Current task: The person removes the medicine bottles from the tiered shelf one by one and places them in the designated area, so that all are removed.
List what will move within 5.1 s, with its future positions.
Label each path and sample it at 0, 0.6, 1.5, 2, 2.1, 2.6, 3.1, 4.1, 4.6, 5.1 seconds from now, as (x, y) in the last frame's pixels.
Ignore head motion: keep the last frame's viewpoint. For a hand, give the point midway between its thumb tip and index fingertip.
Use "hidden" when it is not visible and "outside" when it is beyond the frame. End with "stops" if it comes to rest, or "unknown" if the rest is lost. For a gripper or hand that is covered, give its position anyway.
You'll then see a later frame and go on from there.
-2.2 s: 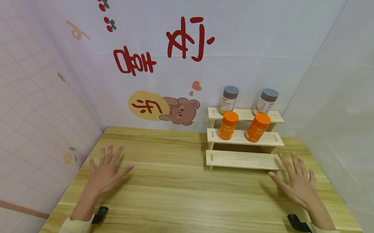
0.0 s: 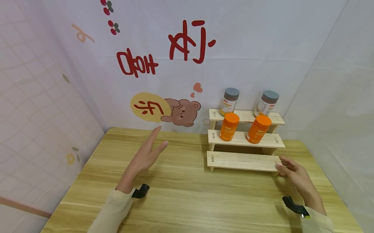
left hand: (163, 134) (172, 126) (187, 116) (197, 109) (199, 108) (211, 101) (222, 96) (235, 93) stops

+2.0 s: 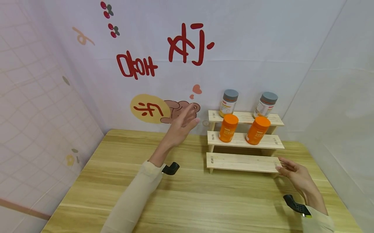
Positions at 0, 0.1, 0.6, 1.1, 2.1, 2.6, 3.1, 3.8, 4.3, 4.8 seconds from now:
gray-capped bottle with white and yellow label: (228, 104) (228, 104) (228, 104) (228, 104) (229, 104) (229, 104) (228, 102) (220, 104) (210, 104) (200, 109)
left hand: (197, 111) (198, 109) (210, 103) (221, 98) (234, 94) (234, 95) (233, 93) (224, 94) (212, 95) (202, 100)

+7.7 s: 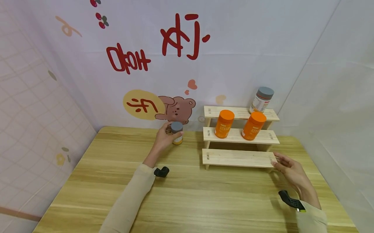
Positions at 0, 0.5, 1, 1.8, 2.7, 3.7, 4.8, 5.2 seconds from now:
left hand: (177, 127) (178, 120) (183, 110) (203, 98) (230, 92) (249, 88) (270, 89) (272, 91)

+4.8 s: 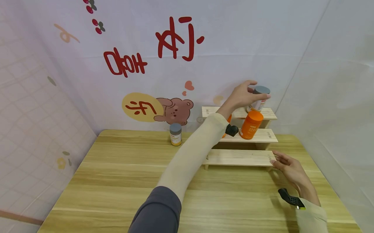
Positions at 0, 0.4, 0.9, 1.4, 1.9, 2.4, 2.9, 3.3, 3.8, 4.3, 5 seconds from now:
gray-capped bottle with white and orange label: (258, 100) (258, 100) (257, 100) (254, 97) (249, 94) (247, 91) (240, 91) (234, 93) (223, 96) (209, 100) (189, 106)
left hand: (265, 88) (268, 90) (266, 91) (262, 87) (258, 83) (254, 79) (247, 79) (240, 81) (227, 85) (212, 89) (190, 96)

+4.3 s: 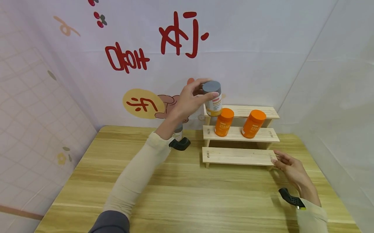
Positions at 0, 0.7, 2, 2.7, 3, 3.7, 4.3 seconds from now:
gray-capped bottle with white and orange label: (213, 98) (192, 105) (161, 115) (157, 126) (157, 130) stops
left hand: (216, 87) (193, 95) (159, 106) (156, 118) (157, 123) (155, 124) (150, 116)

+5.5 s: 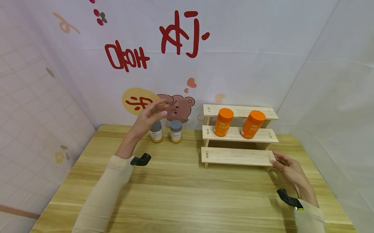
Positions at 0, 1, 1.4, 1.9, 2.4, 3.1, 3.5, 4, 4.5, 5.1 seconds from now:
orange medicine bottle: (224, 122) (224, 122) (224, 122) (224, 122) (224, 122) (223, 122) (220, 124) (213, 126) (202, 128) (190, 130)
left hand: (164, 107) (198, 105) (212, 107) (225, 109) (230, 112) (230, 114) (226, 116) (218, 118) (205, 120) (193, 123)

